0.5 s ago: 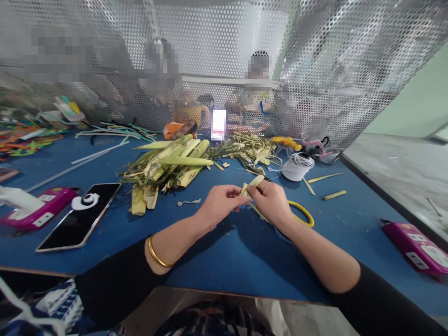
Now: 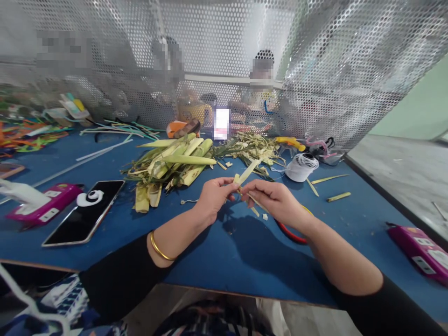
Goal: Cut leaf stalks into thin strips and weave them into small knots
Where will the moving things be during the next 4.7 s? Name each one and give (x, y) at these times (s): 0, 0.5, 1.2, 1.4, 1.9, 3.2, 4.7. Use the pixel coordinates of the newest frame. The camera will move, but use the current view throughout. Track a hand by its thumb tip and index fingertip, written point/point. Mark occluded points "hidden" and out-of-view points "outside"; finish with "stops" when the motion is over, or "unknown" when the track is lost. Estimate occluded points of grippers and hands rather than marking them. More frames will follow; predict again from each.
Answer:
woven pale green leaf strip knot: (239, 184) (245, 187) (243, 187) (245, 191) (247, 193) (247, 194) (242, 186)
left hand: (240, 185)/(238, 184) (246, 188)/(239, 186) (243, 190)/(238, 188) (245, 194)/(241, 191) (249, 200)/(251, 206) (253, 199)/(251, 206) (249, 194)/(246, 196)
right hand: (249, 192)/(242, 194) (251, 192)/(251, 203) (252, 196)/(249, 203) (250, 195)/(250, 205) (254, 188)/(251, 182) (252, 185)/(251, 190) (239, 204)/(241, 210)

